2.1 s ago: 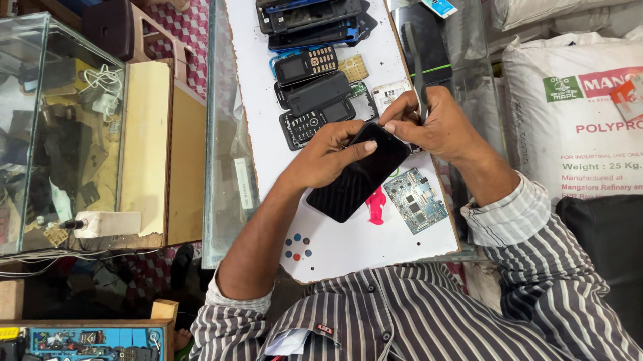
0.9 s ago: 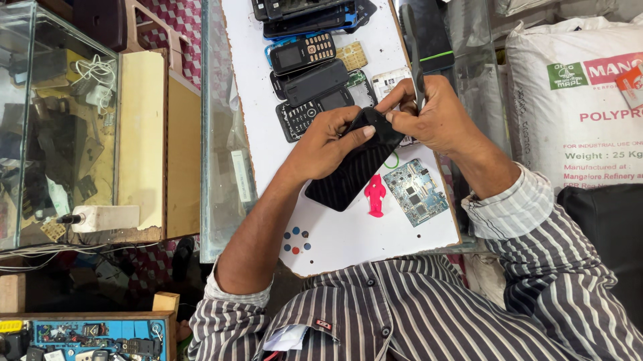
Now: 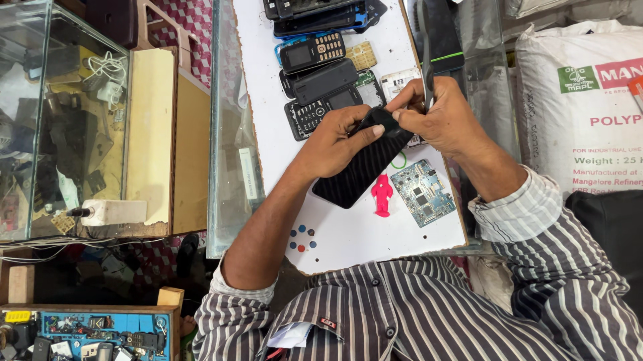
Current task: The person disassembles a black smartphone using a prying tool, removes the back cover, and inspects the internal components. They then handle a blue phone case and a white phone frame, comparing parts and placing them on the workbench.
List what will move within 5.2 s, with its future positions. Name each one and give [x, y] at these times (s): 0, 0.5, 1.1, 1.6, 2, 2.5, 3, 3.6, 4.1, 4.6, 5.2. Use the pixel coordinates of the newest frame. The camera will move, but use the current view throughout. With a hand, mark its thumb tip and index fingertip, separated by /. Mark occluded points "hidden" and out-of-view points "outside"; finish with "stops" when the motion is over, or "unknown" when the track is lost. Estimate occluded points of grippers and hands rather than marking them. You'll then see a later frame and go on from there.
black smartphone: [363, 157] [362, 157] [361, 159] [357, 158] [361, 156] [367, 147] [368, 145] stops
grey toothbrush: [427, 64] [428, 60] [423, 63] [422, 62] [425, 64] [427, 63] [431, 54] [431, 55] [432, 56] [430, 44] [433, 41]
left hand: [383, 129]/[377, 136] [382, 128]/[377, 136] [380, 131]/[373, 138] [380, 129]/[378, 135] [379, 127]/[382, 125] [385, 120]/[385, 117] [384, 118]/[383, 117] [384, 115]/[384, 114] stops
right hand: [397, 114]/[392, 115] [398, 112]/[392, 112] [391, 112]/[391, 114] [393, 113]/[389, 113] [395, 107]/[393, 105] [394, 97]/[394, 100] [398, 95]/[398, 97] [396, 94]/[394, 94] [397, 91]/[394, 92] stops

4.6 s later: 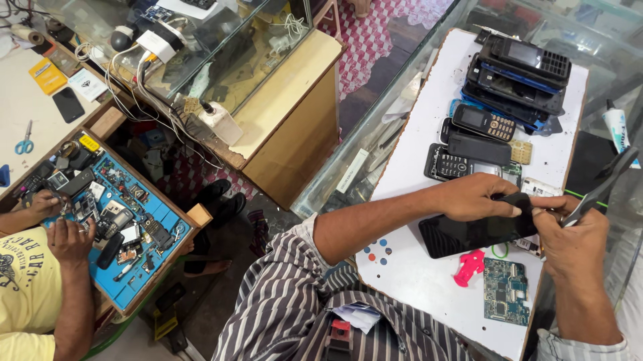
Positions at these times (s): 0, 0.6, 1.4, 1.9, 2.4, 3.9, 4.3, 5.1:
black smartphone: [478, 226] [478, 226] [476, 223] [480, 222] [476, 229] [469, 239] [475, 222] [485, 206]
grey toothbrush: [595, 195] [595, 194] [592, 192] [585, 214] [598, 215] [575, 214] [592, 203] [533, 201]
left hand: [517, 214]/[513, 213] [516, 214]/[514, 212] [515, 213]/[513, 213] [519, 208]/[521, 204] [508, 218]/[507, 223] [509, 230]/[500, 228] [509, 207]/[504, 212] [512, 180]/[501, 185]
right hand: [535, 208]/[532, 205] [534, 207]/[532, 206] [534, 208]/[530, 206] [555, 215]/[540, 198] [554, 216]/[542, 219] [522, 216]/[519, 216] [582, 214]/[579, 194] [515, 217]/[540, 183]

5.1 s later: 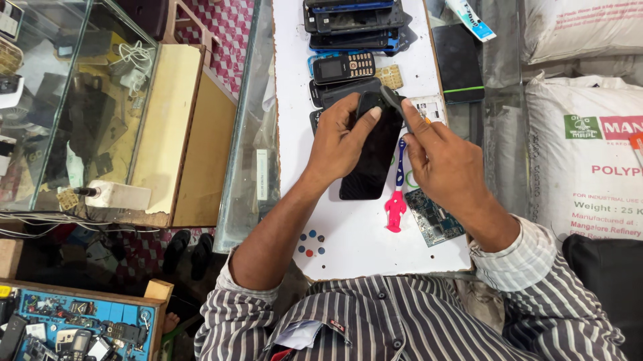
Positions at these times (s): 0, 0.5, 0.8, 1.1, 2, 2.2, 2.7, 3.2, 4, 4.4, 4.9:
black smartphone: [372, 146] [373, 149] [373, 147] [374, 148] [346, 107] [331, 100] [332, 94] [360, 109] [359, 108] [361, 107] [368, 106]
grey toothbrush: [407, 120] [399, 124] [391, 128] [436, 101] [402, 137] [399, 151] [421, 124] [414, 116] [404, 120] [407, 118] [411, 121]
left hand: [379, 111]/[376, 119] [378, 112]/[375, 120] [376, 112]/[377, 115] [371, 109]/[381, 105] [319, 66]/[334, 62] [300, 61]/[319, 58] [302, 60]/[313, 55] [339, 71]/[350, 65] [333, 70]/[346, 69] [340, 71]/[350, 68] [368, 88]/[353, 69]
right hand: [402, 142]/[401, 101] [397, 143]/[396, 101] [392, 144]/[393, 105] [430, 116]/[430, 84] [394, 147]/[391, 116] [394, 161]/[383, 132] [416, 139]/[410, 121] [396, 139]/[392, 124] [390, 147]/[389, 129] [389, 147]/[389, 129] [389, 144]/[396, 124]

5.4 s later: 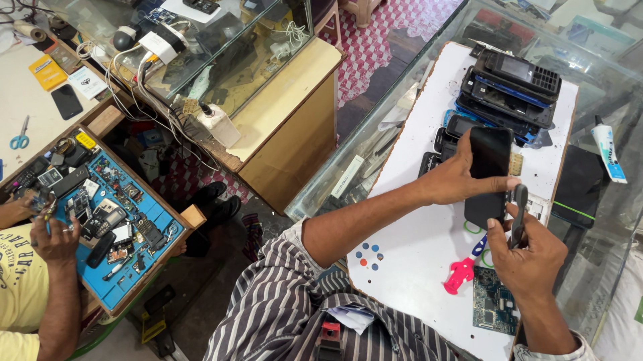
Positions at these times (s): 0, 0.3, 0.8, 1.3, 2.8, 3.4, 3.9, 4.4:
black smartphone: [488, 178] [484, 176] [481, 170] [479, 174] [483, 172] [478, 172] [467, 175] [463, 177]
grey toothbrush: [517, 223] [509, 228] [518, 232] [515, 233] [542, 219] [537, 220] [525, 231] [534, 234]
left hand: [515, 187]/[475, 129] [512, 184]/[478, 135] [498, 160]/[488, 140] [495, 158]/[496, 136] [495, 168]/[522, 142] [494, 168]/[517, 145] [482, 169]/[505, 150] [475, 161]/[497, 152]
right hand: [493, 221]/[509, 209] [487, 221]/[503, 217] [480, 226]/[503, 207] [477, 229]/[500, 211] [482, 228]/[506, 216] [481, 230]/[500, 219] [470, 236]/[494, 224] [473, 236]/[498, 220]

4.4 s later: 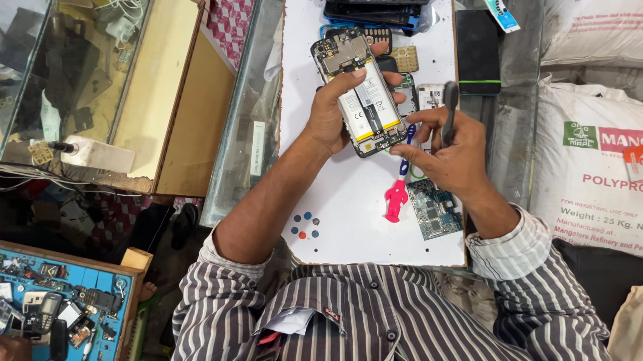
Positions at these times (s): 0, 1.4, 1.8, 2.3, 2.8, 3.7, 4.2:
black smartphone: [359, 93] [389, 102] [393, 101] [374, 90] [365, 88] [355, 85] [372, 97]
grey toothbrush: [449, 120] [495, 107] [495, 107] [492, 108] [482, 111] [457, 110] [467, 95]
left hand: [358, 72]/[382, 46] [369, 62]/[398, 82] [367, 60]/[403, 81] [380, 70]/[387, 53] [390, 87]/[363, 18] [375, 88]/[369, 29] [376, 81]/[406, 76]
right hand: [394, 150]/[412, 122] [428, 125]/[431, 113] [432, 123]/[434, 113] [429, 125]/[434, 109] [422, 129]/[429, 109] [437, 120]/[422, 97] [460, 106]/[465, 83]

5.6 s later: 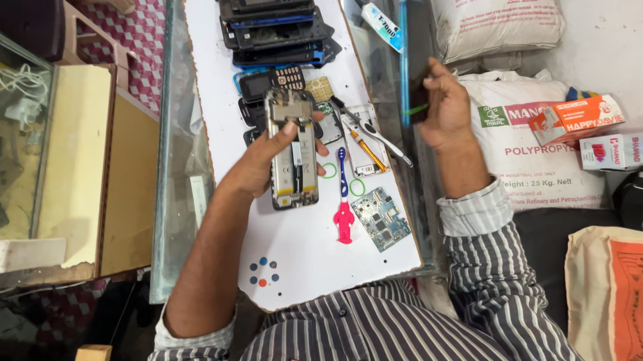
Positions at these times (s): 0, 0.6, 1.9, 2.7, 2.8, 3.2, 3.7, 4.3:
black smartphone: [292, 148] [265, 141] [295, 196] [303, 214] [303, 214] [300, 220] stops
blue phone back cover with black inside and green band: [416, 62] [375, 127] [365, 124] [369, 158] [367, 161] [352, 167] [347, 172] [348, 175]
left hand: [291, 124]/[320, 118] [246, 108]/[292, 102] [307, 200]/[313, 181] [321, 209]/[300, 189] [325, 208]/[306, 184] [344, 171]/[334, 144] [341, 158]/[339, 159] [342, 160]/[339, 159]
right hand: [428, 75]/[410, 62] [435, 118]/[358, 120] [379, 118]/[358, 110] [364, 129]/[351, 134] [363, 132]/[350, 138] [365, 142]/[344, 139] [356, 147]/[342, 137] [348, 150]/[342, 143]

